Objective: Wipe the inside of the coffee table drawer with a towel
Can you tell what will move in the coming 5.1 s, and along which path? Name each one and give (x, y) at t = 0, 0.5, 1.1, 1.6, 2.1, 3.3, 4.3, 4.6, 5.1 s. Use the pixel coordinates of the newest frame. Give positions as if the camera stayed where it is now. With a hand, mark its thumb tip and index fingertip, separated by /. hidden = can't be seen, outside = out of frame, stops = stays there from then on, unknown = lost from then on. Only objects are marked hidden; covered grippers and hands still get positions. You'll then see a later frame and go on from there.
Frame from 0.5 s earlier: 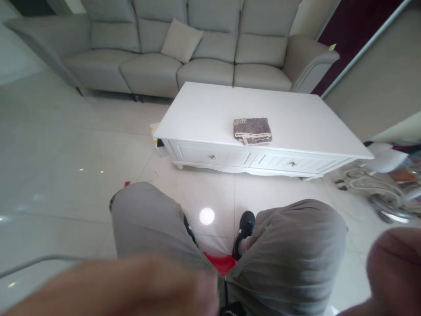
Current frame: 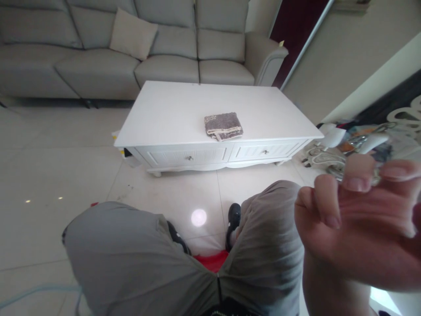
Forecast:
gray-brown patterned towel: (223, 126) (223, 126) (223, 126) (223, 126) (223, 127) (220, 131) (206, 172) (171, 163) (183, 173)
white-fronted wooden drawer: (189, 155) (189, 155) (187, 157) (185, 161) (190, 168) (191, 180) stops
right hand: (380, 241)/(377, 157) (244, 150)/(249, 148) (216, 143)/(214, 139) (219, 142)/(216, 139) (230, 143)/(222, 130) (232, 131)/(230, 129) (215, 159)/(211, 159) (210, 170)/(207, 164) (211, 200)/(207, 195)

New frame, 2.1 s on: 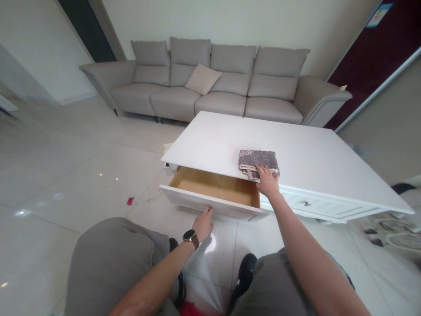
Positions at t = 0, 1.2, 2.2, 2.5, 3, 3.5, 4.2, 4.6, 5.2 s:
gray-brown patterned towel: (258, 163) (254, 170) (228, 214) (198, 191) (206, 198) (207, 198) (236, 201) stops
white-fronted wooden drawer: (214, 195) (211, 208) stops
left hand: (208, 224)/(214, 211) (205, 248)/(209, 233) (213, 204)/(216, 202) (199, 183)/(196, 175) (205, 207)/(209, 195) (207, 217)/(213, 192) (251, 214)/(248, 196) (250, 205)/(246, 192) (251, 203)/(249, 195)
right hand: (262, 182)/(256, 166) (268, 174)/(265, 170) (242, 203)/(237, 199) (233, 210)/(231, 201) (226, 245)/(223, 235) (221, 245)/(218, 236) (222, 242)/(217, 241) (220, 241)/(217, 242) unknown

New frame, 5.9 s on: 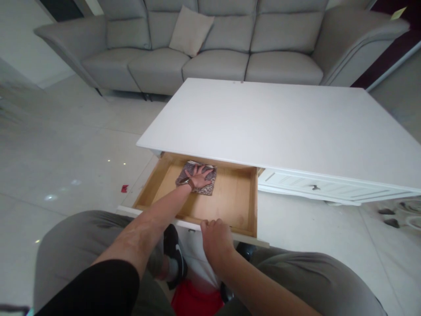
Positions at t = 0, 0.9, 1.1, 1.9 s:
gray-brown patterned towel: (198, 177) (172, 193) (172, 195) (185, 196)
left hand: (211, 182)/(211, 170) (184, 199)/(185, 185) (174, 203)/(183, 184) (179, 211)/(189, 192)

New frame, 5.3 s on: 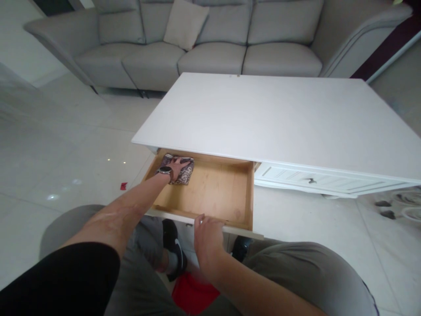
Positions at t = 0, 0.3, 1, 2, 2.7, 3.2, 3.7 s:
gray-brown patterned towel: (178, 169) (176, 177) (173, 189) (185, 171) (180, 160) (191, 164) (237, 172)
left hand: (172, 181)/(188, 162) (166, 192)/(186, 172) (166, 202)/(186, 183) (185, 180)/(189, 168) (188, 150)/(177, 150) (200, 157)/(192, 156) (248, 173)/(248, 161)
right hand: (201, 228)/(202, 216) (202, 227)/(201, 216) (204, 226)/(202, 214) (202, 226)/(200, 213) (199, 233)/(197, 214) (195, 235)/(198, 214) (202, 242)/(194, 230)

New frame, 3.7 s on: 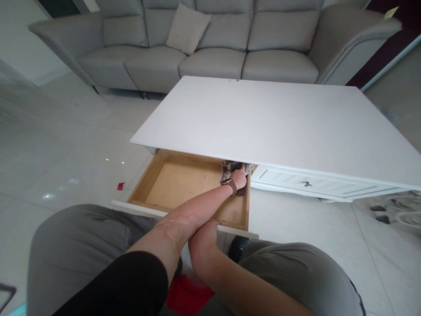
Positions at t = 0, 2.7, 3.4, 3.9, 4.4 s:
gray-brown patterned towel: (235, 175) (231, 172) (149, 174) (155, 174) hidden
left hand: (245, 176)/(246, 164) (231, 179)/(241, 172) (140, 166)/(145, 165) (151, 186)/(162, 172) unknown
right hand: (197, 244)/(190, 232) (198, 232)/(198, 222) (195, 240)/(198, 218) (200, 227)/(200, 216) (198, 229)/(198, 218)

